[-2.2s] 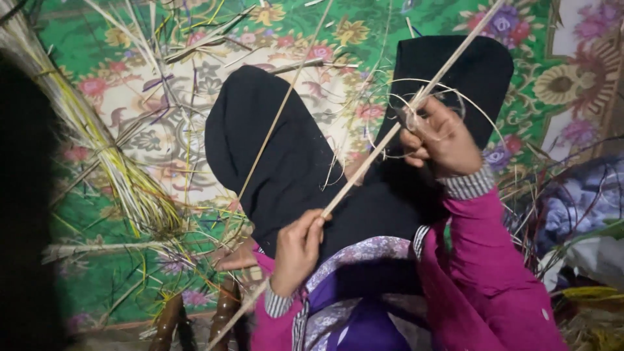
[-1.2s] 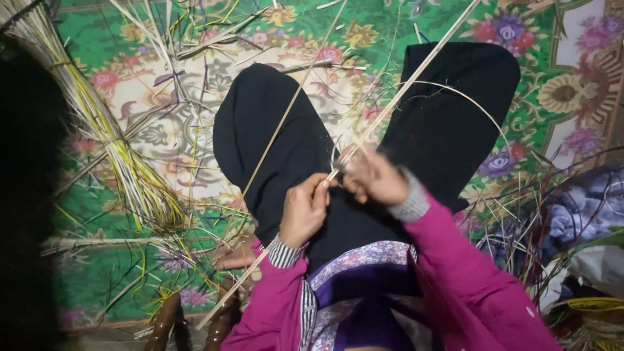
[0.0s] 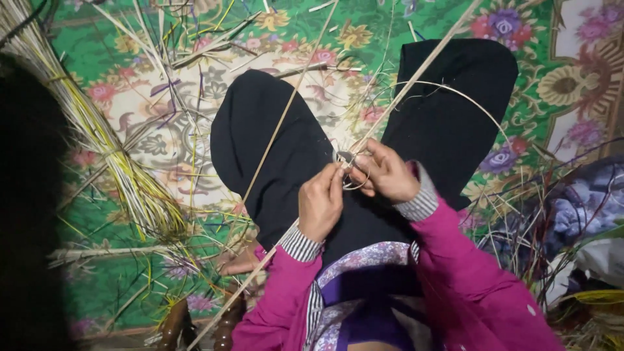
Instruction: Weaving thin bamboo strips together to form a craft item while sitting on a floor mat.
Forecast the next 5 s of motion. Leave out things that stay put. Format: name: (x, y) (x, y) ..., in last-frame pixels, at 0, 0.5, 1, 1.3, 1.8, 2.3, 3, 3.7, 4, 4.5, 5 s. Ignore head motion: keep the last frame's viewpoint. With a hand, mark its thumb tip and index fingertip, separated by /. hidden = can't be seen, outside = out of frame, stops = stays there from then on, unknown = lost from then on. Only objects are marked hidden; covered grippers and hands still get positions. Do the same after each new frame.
long pale bamboo strip: (341, 166) (348, 181) (323, 179) (320, 173) (337, 181) (342, 181) (329, 201) (332, 205) (327, 191) (359, 196) (329, 211)
small dark knife: (353, 163) (409, 125) (399, 118) (363, 159) (365, 153) (391, 137) (398, 125) (407, 112) (392, 129) (398, 126) (396, 132)
left hand: (341, 172)/(348, 168) (309, 224)/(318, 226) (308, 197)/(319, 197) (311, 185)/(321, 184) (326, 198)/(333, 195) (325, 207)/(331, 196) (314, 215)/(321, 211) (325, 210)/(330, 214) (337, 193)/(336, 177) (369, 176)/(370, 171) (333, 132)/(315, 107)
right hand: (358, 158)/(353, 150) (421, 115)/(415, 105) (381, 127)/(403, 87) (365, 155)/(352, 142) (371, 150)/(362, 142) (393, 130)/(388, 113) (488, 71)/(493, 77) (408, 89)/(398, 90) (392, 92)/(384, 92) (407, 92)/(399, 105) (410, 97)/(393, 102)

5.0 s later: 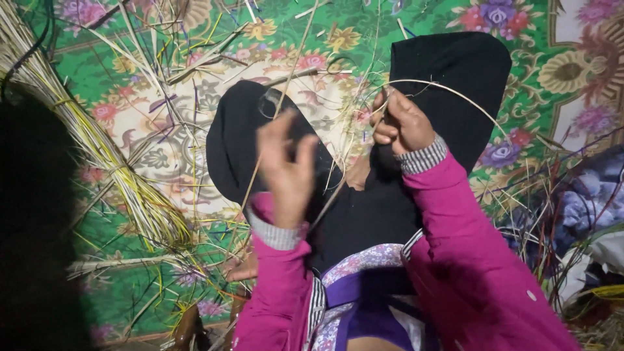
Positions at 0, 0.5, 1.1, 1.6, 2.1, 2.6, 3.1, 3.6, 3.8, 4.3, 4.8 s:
long pale bamboo strip: (322, 214) (352, 182) (269, 256) (247, 247) (249, 249) (247, 247) (248, 248) (250, 248) (253, 249) (250, 238) (250, 237)
small dark knife: (384, 132) (386, 139) (384, 131) (385, 120) (368, 122) (403, 113) (376, 113) (360, 121) (359, 120) (364, 120) (361, 127)
left hand: (315, 136)/(295, 113) (365, 148)/(370, 154) (364, 141)/(362, 131) (337, 125)/(346, 140) (347, 133)/(354, 115) (334, 122)/(338, 106) (341, 123)/(349, 115) (347, 128)/(352, 134) (348, 129)/(356, 133) (355, 128)/(353, 120) (357, 135)/(358, 116)
right hand: (395, 96)/(379, 102) (393, 103)/(380, 110) (377, 116)/(378, 104) (388, 120)/(390, 89) (369, 122)/(365, 95) (404, 115)/(409, 90) (381, 117)/(376, 90) (361, 126)/(357, 93) (362, 126)/(357, 94) (365, 130)/(364, 105) (358, 131)/(362, 93)

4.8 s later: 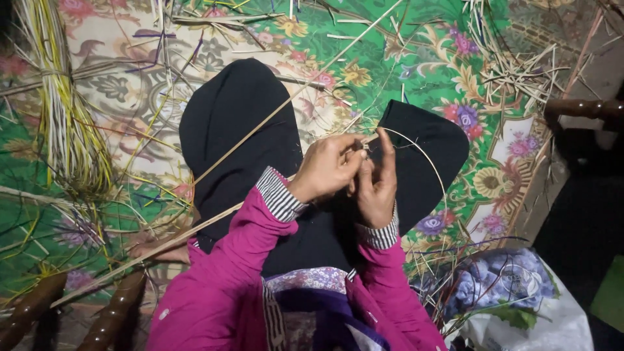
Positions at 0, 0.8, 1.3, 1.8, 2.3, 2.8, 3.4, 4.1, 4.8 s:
long pale bamboo strip: (214, 219) (216, 216) (215, 226) (219, 221) (220, 226) (221, 230) (227, 221) (223, 220) (227, 213)
small dark knife: (368, 156) (376, 161) (372, 158) (372, 157) (376, 159) (388, 160) (381, 164) (388, 164) (387, 160)
left hand: (365, 161)/(369, 146) (367, 160)/(364, 156) (367, 157)/(367, 151) (366, 158)/(371, 143) (375, 160)/(377, 147) (369, 153)/(379, 145) (373, 169)/(383, 150) (369, 160)/(374, 146) (377, 163)/(366, 173)
right hand: (363, 159)/(382, 128) (373, 164)/(374, 145) (364, 164)/(378, 140) (366, 164)/(384, 140) (366, 167)/(383, 145) (387, 162)/(413, 138) (371, 168)/(391, 144) (384, 163)/(411, 138) (381, 166)/(393, 143)

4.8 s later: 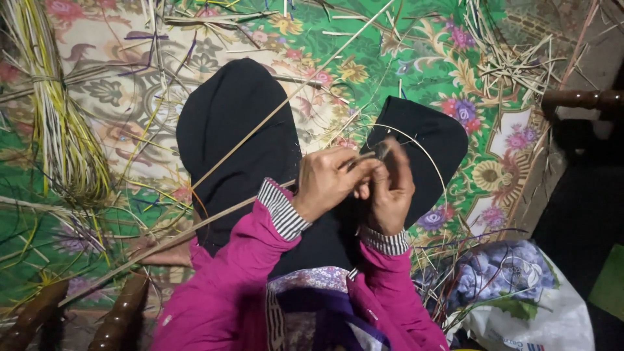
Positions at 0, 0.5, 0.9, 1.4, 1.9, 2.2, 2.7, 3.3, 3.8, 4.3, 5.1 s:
long pale bamboo strip: (219, 216) (218, 225) (213, 226) (224, 232) (329, 179) (339, 174) (329, 184) (366, 137) (410, 135) (445, 132) (362, 75)
small dark knife: (380, 158) (371, 160) (377, 158) (395, 157) (377, 164) (365, 171) (362, 177) (349, 187) (389, 165) (446, 138) hidden
left hand: (369, 162)/(359, 172) (367, 162)/(371, 154) (366, 156)/(369, 149) (340, 173)/(345, 169) (337, 178)/(341, 176) (337, 173)/(342, 172) (329, 184)/(333, 194) (361, 144)/(369, 140) (364, 170)/(372, 148) (336, 219)/(337, 203) (358, 136)/(364, 152)
right hand: (375, 164)/(386, 140) (366, 168)/(383, 141) (375, 161)/(400, 134) (399, 141)/(392, 141) (373, 151)/(374, 143) (356, 158)/(360, 150) (372, 156)/(367, 162) (336, 191)/(335, 184) (382, 155)/(378, 145) (466, 121)/(469, 115) (335, 202)/(340, 189)

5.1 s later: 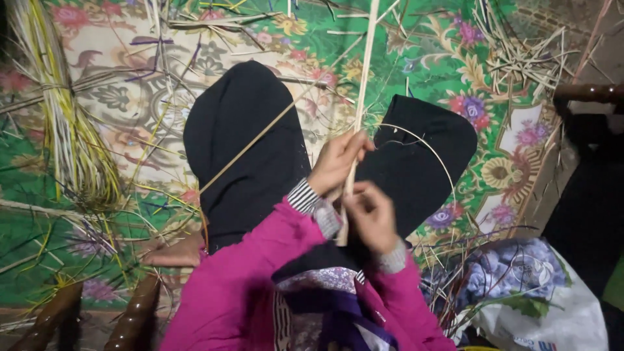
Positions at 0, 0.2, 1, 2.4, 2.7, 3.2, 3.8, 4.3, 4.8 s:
long pale bamboo strip: (366, 73) (362, 74) (413, 168) (258, 192) (246, 210) (234, 211) (243, 211) (243, 233) (296, 187)
small dark knife: hidden hidden (413, 223) (378, 167) (407, 161) (382, 164) (387, 146) (398, 131) (352, 164)
left hand: (362, 135)/(369, 150) (363, 129)/(371, 143) (428, 179)/(434, 179) (378, 203)/(378, 188) (344, 174)/(340, 173) (341, 159)/(348, 152) (348, 157)/(348, 156) (316, 174)/(323, 174) (326, 169)/(332, 171)
right hand: (341, 201)/(346, 188) (338, 199)/(341, 186) (474, 220)/(470, 211) (369, 160)/(366, 162) (408, 144)/(412, 147) (387, 158)/(390, 142) (383, 135)/(372, 137) (406, 105)/(404, 106) (356, 161)/(358, 149)

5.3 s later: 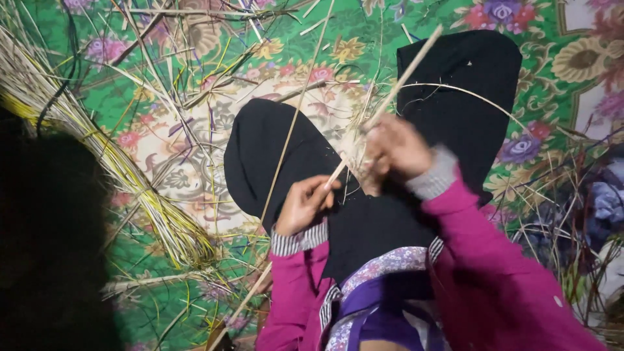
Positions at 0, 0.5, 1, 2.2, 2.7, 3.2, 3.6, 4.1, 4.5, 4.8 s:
long pale bamboo strip: (314, 203) (271, 273) (259, 267) (265, 260) (266, 257) (269, 245) (268, 258) (267, 264) (268, 262) (269, 251)
small dark knife: (371, 141) (371, 140) hidden (354, 152) (356, 154) (363, 142) (356, 149) stops
left hand: (328, 186)/(339, 186) (325, 205)/(335, 196) (330, 177)/(336, 177) (346, 157)/(353, 154) (357, 156)/(358, 163) (336, 149)/(341, 139) (345, 150)/(351, 151) (355, 158)/(359, 155) (355, 158)/(355, 167) (357, 157)/(355, 163)
right hand: (372, 137)/(367, 127) (379, 139)/(375, 113) (430, 109)/(422, 93) (360, 158)/(358, 128) (363, 163)/(361, 137) (367, 151)/(376, 121) (358, 156)/(360, 121) (360, 163)/(355, 125) (359, 162)/(361, 129) (362, 161)/(355, 138)

